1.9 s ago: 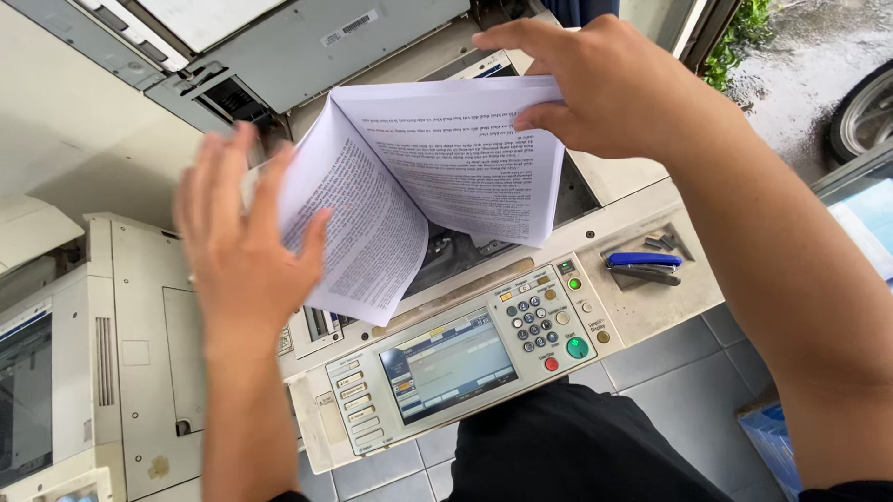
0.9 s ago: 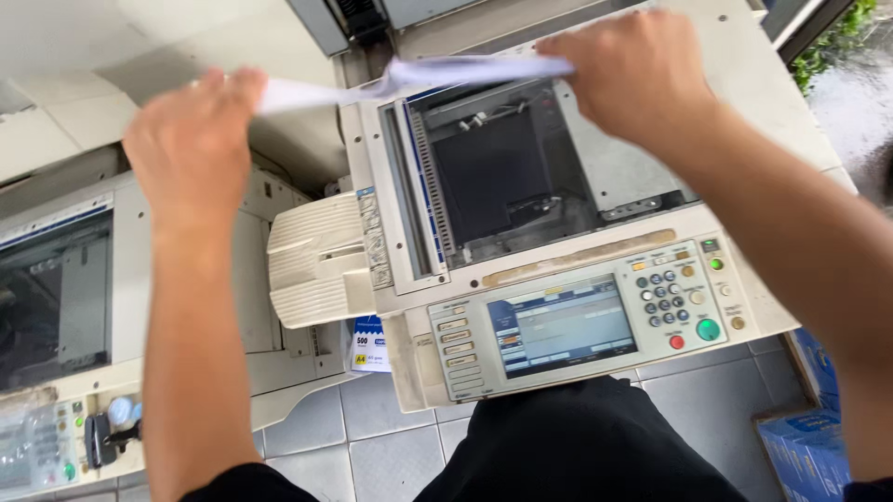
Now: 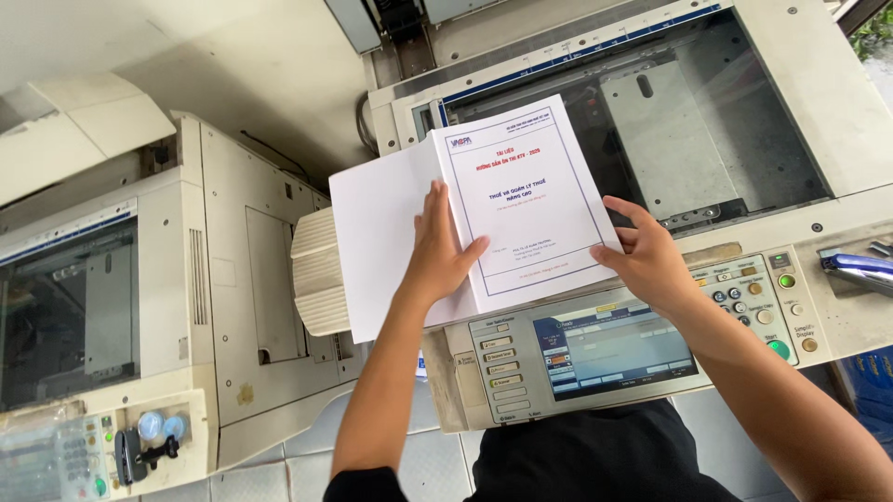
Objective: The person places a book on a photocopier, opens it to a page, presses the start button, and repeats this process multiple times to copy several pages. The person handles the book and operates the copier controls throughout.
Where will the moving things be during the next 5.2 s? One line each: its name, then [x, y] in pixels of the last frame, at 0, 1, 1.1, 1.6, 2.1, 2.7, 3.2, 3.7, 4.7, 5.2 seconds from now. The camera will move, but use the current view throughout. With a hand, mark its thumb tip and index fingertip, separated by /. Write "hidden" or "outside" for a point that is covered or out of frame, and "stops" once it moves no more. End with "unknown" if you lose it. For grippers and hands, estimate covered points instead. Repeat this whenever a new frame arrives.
white paperback book: [463, 216] [467, 174] [466, 175] [467, 174] [467, 174] [468, 172] [476, 156] [471, 158] [564, 150] [633, 116]
left hand: [486, 240]/[441, 186] [512, 173]/[457, 130] [513, 171]/[456, 129] [515, 168]/[456, 129] [515, 166]/[457, 127] [519, 165]/[455, 124] [529, 157]/[463, 113] [520, 155]/[459, 112] [620, 147]/[556, 98] [699, 105]/[626, 56]
right hand: [594, 252]/[604, 204] [602, 201]/[612, 152] [601, 201]/[613, 153] [599, 199]/[611, 155] [601, 199]/[611, 155] [716, 213]/[706, 238] [767, 324]/[765, 377] [794, 323]/[771, 358] [792, 334]/[791, 373] [796, 336]/[789, 373]

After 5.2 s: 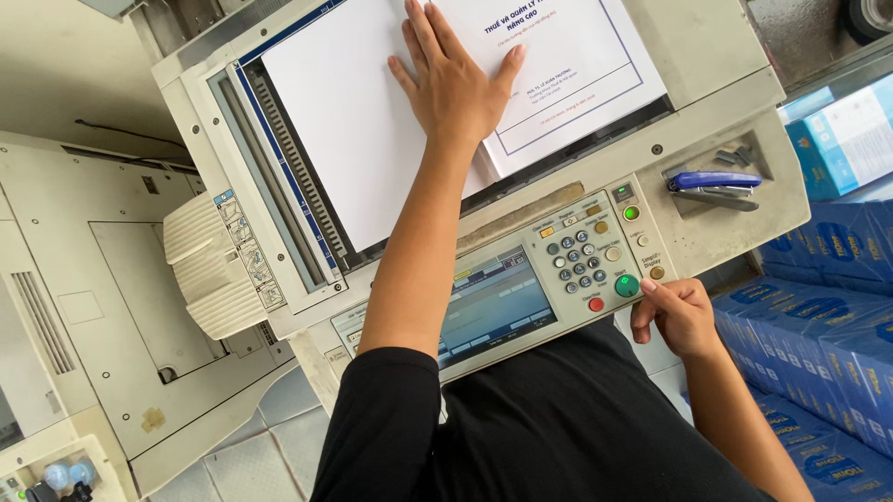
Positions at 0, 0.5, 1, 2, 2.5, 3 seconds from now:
white paperback book: [453, 77] [449, 92] [439, 99] hidden hidden [434, 117]
left hand: [519, 52]/[425, 2] [509, 54]/[424, 18] [496, 61]/[421, 29] unknown
right hand: [651, 281]/[645, 318] [650, 279]/[641, 314] [648, 278]/[639, 312] [638, 280]/[638, 305] [636, 270]/[638, 298] [652, 267]/[651, 302]

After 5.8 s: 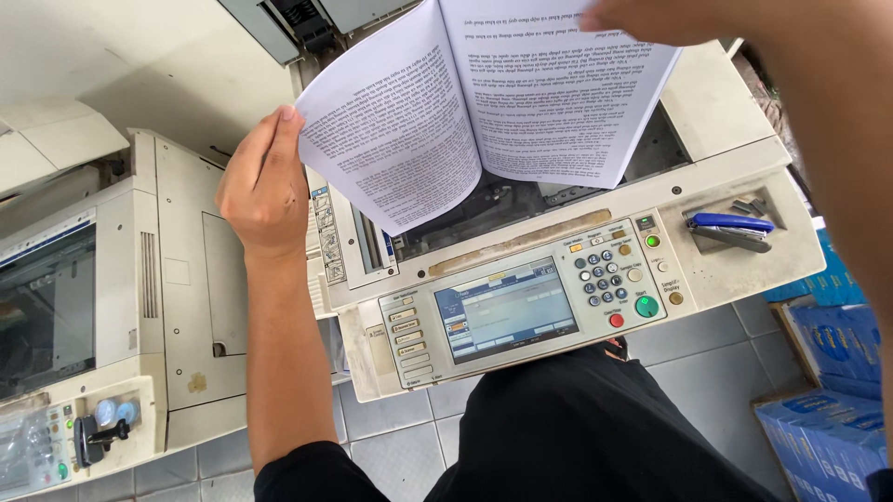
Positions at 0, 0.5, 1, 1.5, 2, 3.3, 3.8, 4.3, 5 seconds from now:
white paperback book: [467, 98] [471, 96] [509, 106] [526, 113] [489, 90] [351, 187] [372, 202] [384, 172] [378, 161]
left hand: [289, 115]/[289, 110] [281, 117]/[292, 113] [366, 160]/[362, 162] [622, 97]/[600, 75] [555, 90]/[535, 50] [260, 264]/[278, 250] [399, 239]/[360, 197] [418, 178]/[376, 146] [414, 166]/[369, 134]
right hand: [597, 26]/[623, 5] [653, 28]/[664, 2] [669, 64]/[659, 2] [676, 56]/[662, 16] [625, 80]/outside [479, 179]/[451, 170] [488, 233]/[487, 179] [493, 192]/[499, 155] [486, 179]/[491, 143]

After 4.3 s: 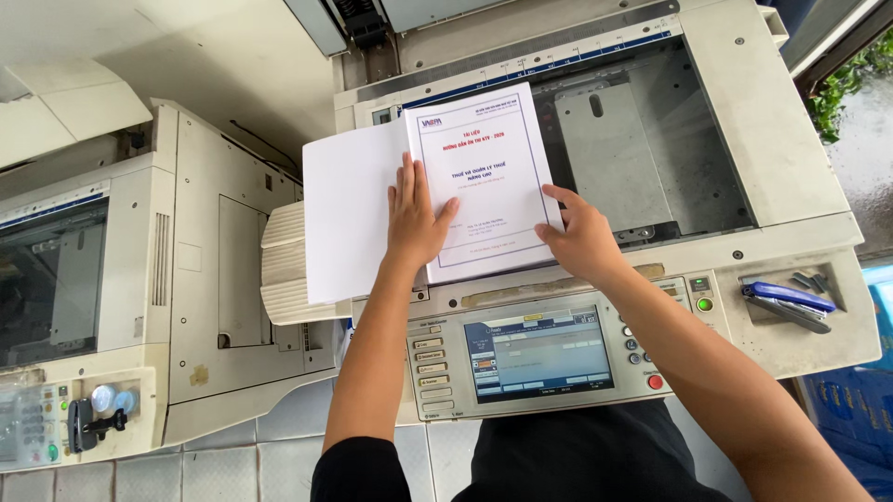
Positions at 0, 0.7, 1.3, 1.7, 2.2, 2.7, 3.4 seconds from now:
white paperback book: [423, 192] [418, 180] [420, 176] [424, 178] [428, 175] [420, 186] [448, 184]
left hand: [456, 200]/[415, 161] [453, 186]/[409, 147] [455, 183]/[409, 145] [465, 186]/[414, 144] [463, 178]/[413, 136] [460, 180]/[416, 141] [499, 189]/[449, 136]
right hand: [540, 229]/[549, 189] [533, 214]/[540, 175] [532, 213]/[539, 172] [644, 247]/[639, 286] [689, 347]/[706, 402] [685, 353]/[694, 398] [682, 351]/[686, 394]

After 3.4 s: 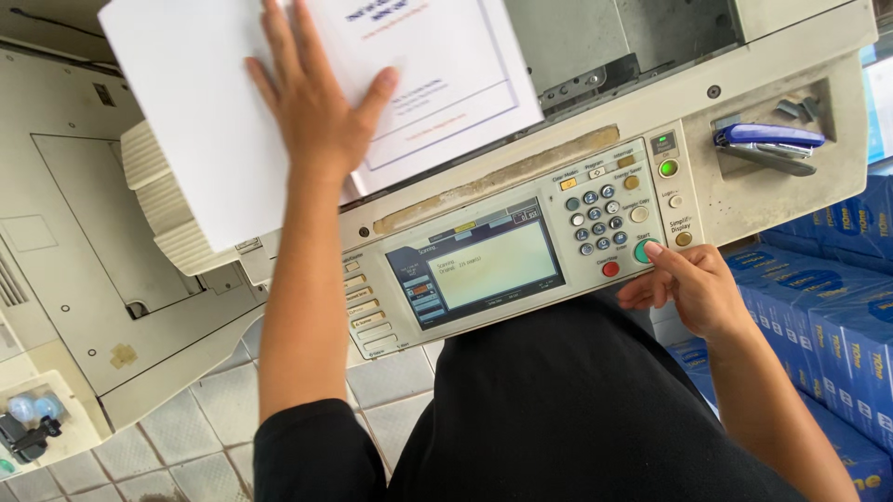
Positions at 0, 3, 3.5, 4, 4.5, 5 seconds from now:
white paperback book: [318, 84] hidden hidden hidden [479, 38] [457, 17]
right hand: [651, 246]/[655, 295] [650, 248]/[661, 289] [663, 248]/[667, 287] [666, 251]/[694, 296] [549, 169]/[567, 108] [544, 77]/[510, 71]

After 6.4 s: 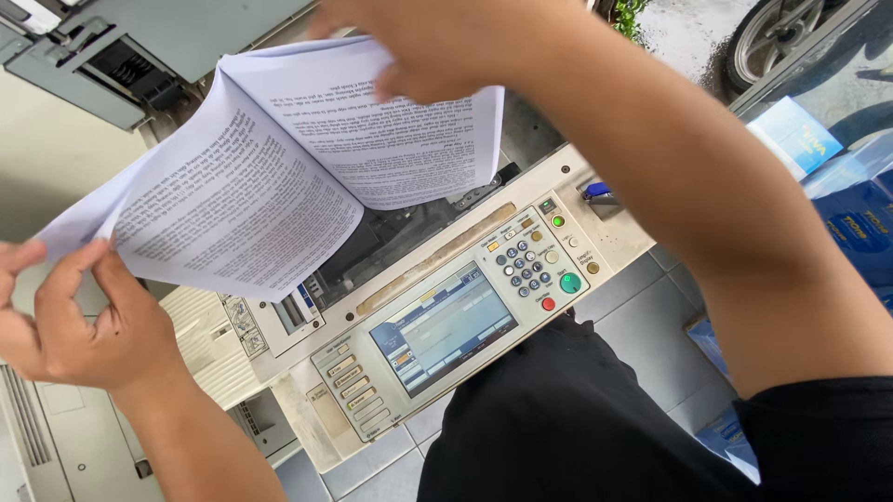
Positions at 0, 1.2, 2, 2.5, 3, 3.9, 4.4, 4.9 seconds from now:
white paperback book: [293, 156] [301, 146] [312, 156] [299, 172] [167, 153] [279, 250] [285, 229] [279, 217]
left hand: [96, 263]/[101, 257] [331, 220]/[304, 194] [370, 111]/[365, 94] [211, 218]/[181, 202] outside/[6, 205] [304, 256]/[258, 229] [319, 224]/[265, 198] [310, 207]/[260, 187]
right hand: [377, 85]/[320, 23] [454, 54]/[402, 10] [448, 85]/[401, 10] [458, 104]/[450, 45] [308, 83]/[308, 72] [407, 242]/[396, 196] [397, 209]/[387, 172] [393, 198]/[381, 160]

